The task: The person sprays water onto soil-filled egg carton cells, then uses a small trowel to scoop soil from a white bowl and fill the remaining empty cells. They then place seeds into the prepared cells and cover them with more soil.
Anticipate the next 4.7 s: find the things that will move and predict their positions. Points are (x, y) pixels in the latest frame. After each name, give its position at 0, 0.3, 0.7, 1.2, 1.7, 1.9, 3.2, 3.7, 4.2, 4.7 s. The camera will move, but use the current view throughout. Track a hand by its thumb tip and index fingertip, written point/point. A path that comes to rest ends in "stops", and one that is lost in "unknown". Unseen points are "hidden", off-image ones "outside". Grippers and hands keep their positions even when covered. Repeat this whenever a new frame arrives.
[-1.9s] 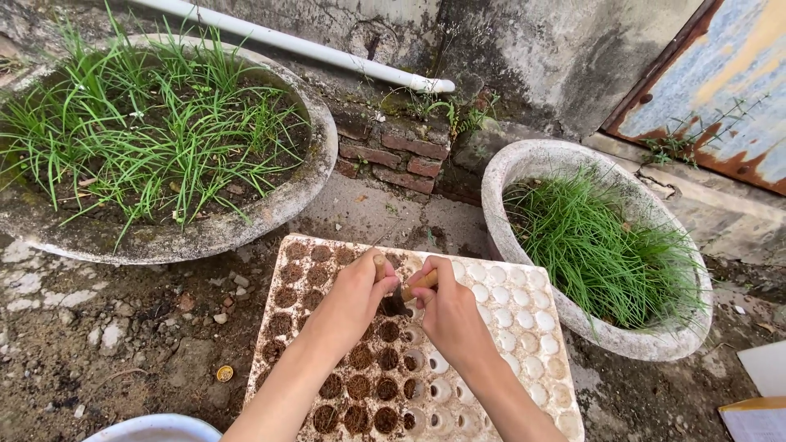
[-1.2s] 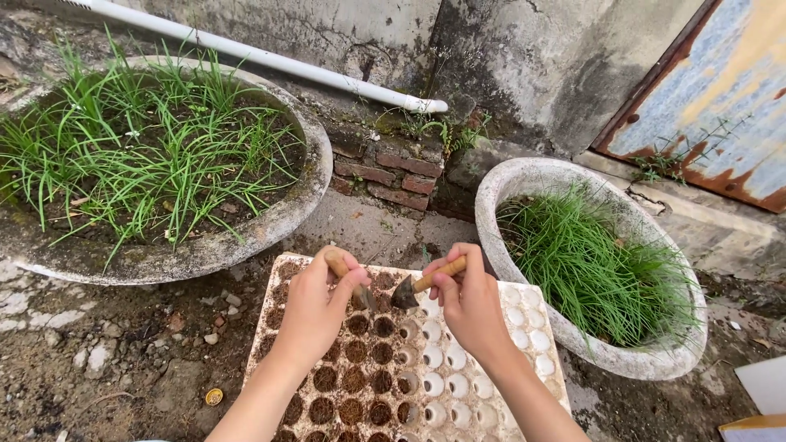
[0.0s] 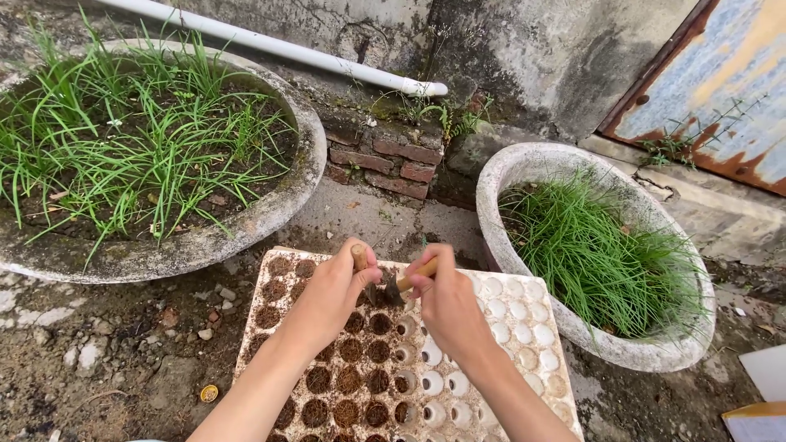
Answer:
small wooden-handled trowel: (411, 279) (418, 276) (413, 277) (414, 278) (410, 282) (418, 280) (416, 279) (419, 249) (423, 251) (411, 255)
narrow wooden-handled garden tool: (366, 273) (367, 270) (375, 270) (384, 277) (377, 275) (376, 274) (375, 271) (368, 253) (372, 253) (377, 256)
left hand: (377, 266)/(374, 269) (379, 259)/(376, 264) (386, 267)/(382, 270) (389, 276)/(384, 276) (385, 272)/(380, 272) (385, 271)/(380, 271) (386, 266)/(383, 269) (382, 245)/(377, 246) (383, 243)/(378, 246) (387, 248)/(384, 250)
right hand: (413, 272)/(415, 266) (428, 265)/(434, 259) (416, 270)/(419, 264) (419, 273)/(418, 264) (414, 273)/(420, 267) (427, 269)/(426, 260) (427, 265)/(430, 257) (429, 236)/(433, 228) (434, 238)/(440, 231) (418, 244)/(424, 237)

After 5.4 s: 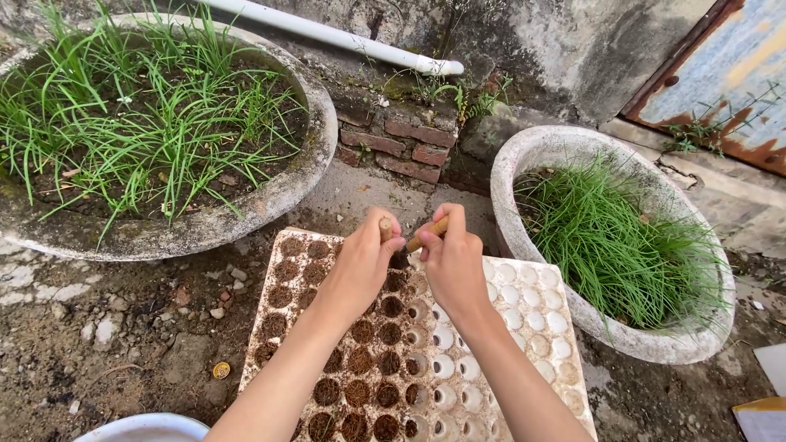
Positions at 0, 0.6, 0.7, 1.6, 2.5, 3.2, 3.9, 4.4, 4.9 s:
small wooden-handled trowel: (420, 239) (430, 240) (428, 240) (440, 240) (426, 243) (430, 242) (427, 244) (434, 240) (434, 243)
left hand: (401, 231)/(398, 231) (395, 234)/(392, 237) (398, 236)/(393, 237) (386, 229)/(382, 233) (390, 231)/(389, 235) (395, 241)/(391, 241) stops
right hand: (425, 229)/(430, 223) (439, 229)/(443, 222) (435, 231)/(441, 225) (452, 229)/(462, 222) (430, 234)/(438, 227) (438, 231)/(445, 226) (430, 235)/(436, 228) (444, 229)/(452, 223) (447, 230)/(454, 224)

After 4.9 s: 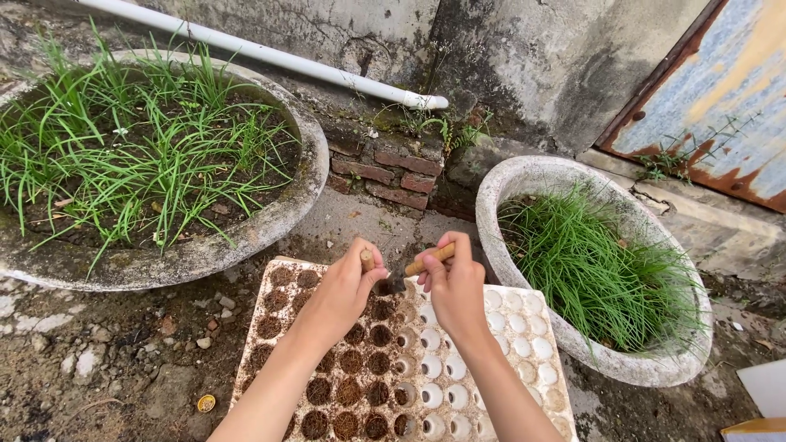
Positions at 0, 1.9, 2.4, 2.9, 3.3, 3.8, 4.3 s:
small yellow cap of seeds: (206, 403) hidden hidden (309, 433) outside outside outside
left hand: (383, 263)/(380, 265) (211, 388)/(215, 387) (185, 389)/(181, 377) outside outside outside outside

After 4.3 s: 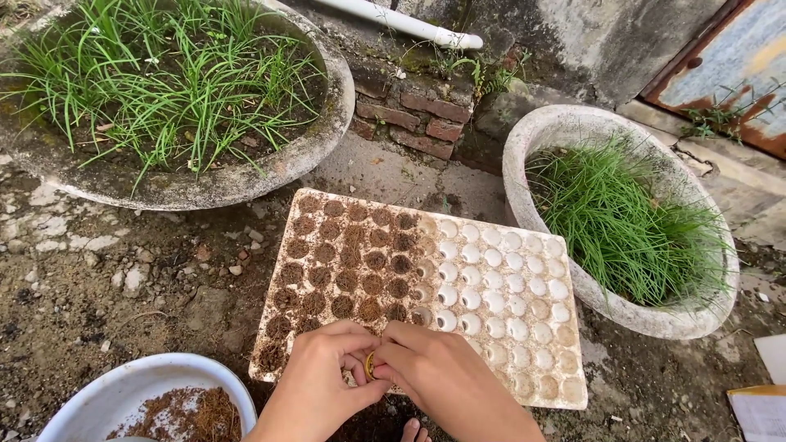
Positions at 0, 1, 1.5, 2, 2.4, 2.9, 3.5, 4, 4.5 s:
small yellow cap of seeds: (372, 366) (373, 363) (362, 354) (361, 359) (373, 364) (369, 361) stops
left hand: (377, 390)/(388, 363) (371, 387)/(386, 366) (362, 376)/(367, 337) (359, 380)/(366, 341) (376, 389)/(384, 363) (376, 385)/(379, 378) (368, 384)/(377, 368) (366, 380)/(361, 341) (367, 383)/(361, 345)
right hand: (385, 378)/(390, 375) (389, 366)/(390, 365) (399, 368)/(410, 372) (397, 350)/(404, 356) (392, 379)/(391, 373) (382, 359)/(392, 361) (382, 361)/(386, 362) (399, 334)/(408, 340) (399, 344)/(404, 346)

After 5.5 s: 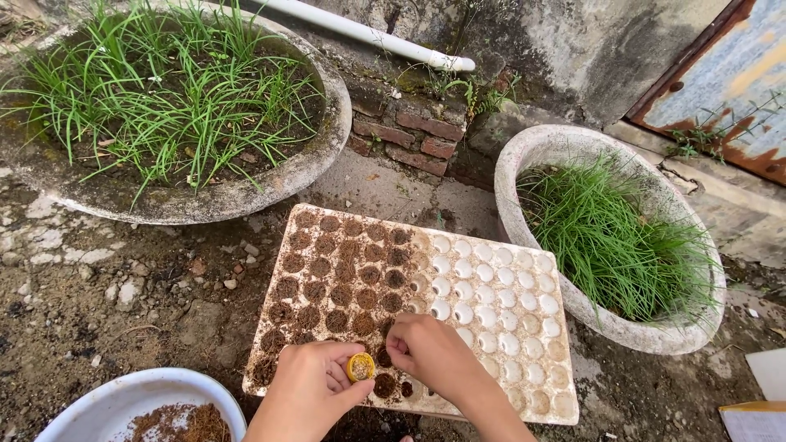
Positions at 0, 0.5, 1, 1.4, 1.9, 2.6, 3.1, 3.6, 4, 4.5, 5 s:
left hand: (361, 391)/(357, 354) (360, 390)/(356, 350) (360, 391)/(356, 351) (363, 388)/(356, 352) (363, 391)/(360, 354) (373, 393)/(380, 369) (364, 398)/(369, 386) (368, 395)/(371, 384) (372, 396)/(372, 385) (367, 391)/(374, 374) (373, 396)/(374, 386)
right hand: (399, 356)/(403, 362) (396, 351)/(401, 360) (394, 355)/(400, 362) (395, 357)/(391, 356) (396, 353)/(393, 348) (375, 385)/(372, 381) (373, 382)/(375, 378) (372, 378)/(375, 380) (384, 377)/(370, 376) (380, 373)/(378, 373) (377, 380)/(374, 378)

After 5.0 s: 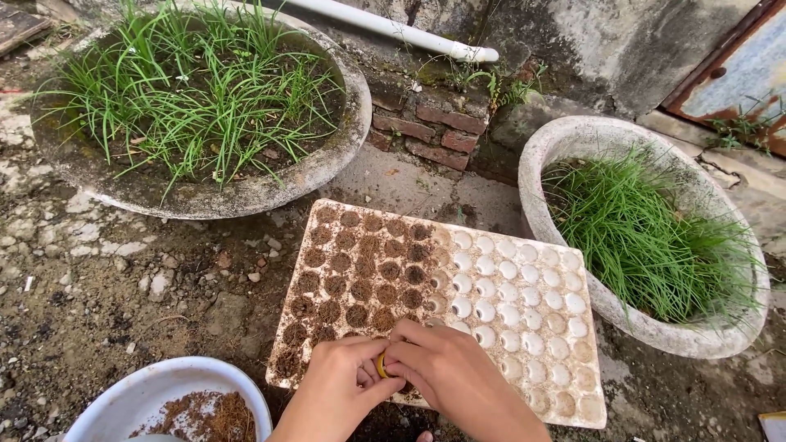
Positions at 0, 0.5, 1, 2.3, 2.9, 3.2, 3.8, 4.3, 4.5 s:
left hand: (393, 388)/(395, 378) (390, 381)/(389, 338) (389, 382)/(388, 339) (387, 385)/(391, 362) (388, 382)/(394, 354) (389, 381)/(395, 358) (389, 380)/(386, 344) stops
right hand: (398, 372)/(394, 371) (424, 340)/(428, 347) (416, 321)/(429, 326) (390, 366)/(392, 369) (393, 364)/(391, 366) (389, 361)/(396, 367) (418, 296)/(425, 300) (419, 292)/(419, 292) (398, 349)/(399, 348)

